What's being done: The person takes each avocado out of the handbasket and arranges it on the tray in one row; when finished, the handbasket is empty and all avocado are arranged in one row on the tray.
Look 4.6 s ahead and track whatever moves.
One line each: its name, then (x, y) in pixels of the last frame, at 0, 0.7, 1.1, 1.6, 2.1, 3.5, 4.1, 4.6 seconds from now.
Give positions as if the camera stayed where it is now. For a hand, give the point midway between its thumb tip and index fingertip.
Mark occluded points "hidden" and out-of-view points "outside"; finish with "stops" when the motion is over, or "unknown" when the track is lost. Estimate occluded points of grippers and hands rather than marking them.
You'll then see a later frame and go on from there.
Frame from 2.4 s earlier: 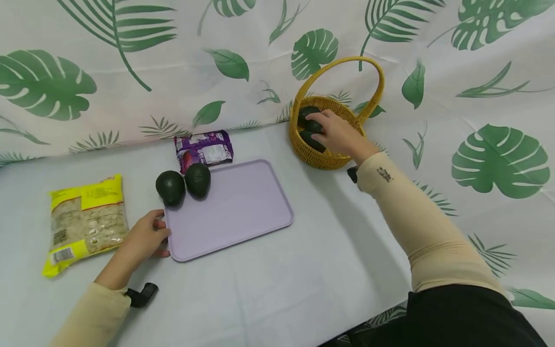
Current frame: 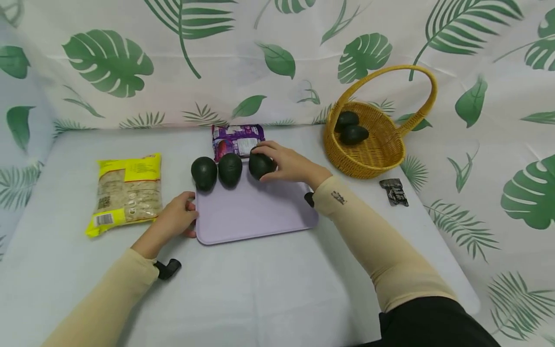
right hand: (267, 166) (257, 166) (259, 166) (262, 165) (259, 165) (362, 113) (361, 126) (356, 135)

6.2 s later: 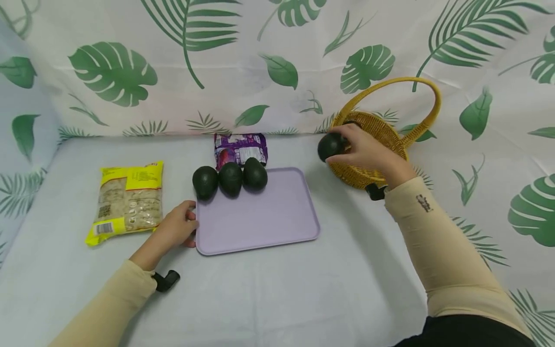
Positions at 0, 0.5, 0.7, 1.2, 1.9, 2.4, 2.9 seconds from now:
dark green avocado: (331, 147) (277, 175) stops
right hand: (335, 147) (285, 173) (284, 173) (285, 170) (352, 142) (371, 130) (352, 122)

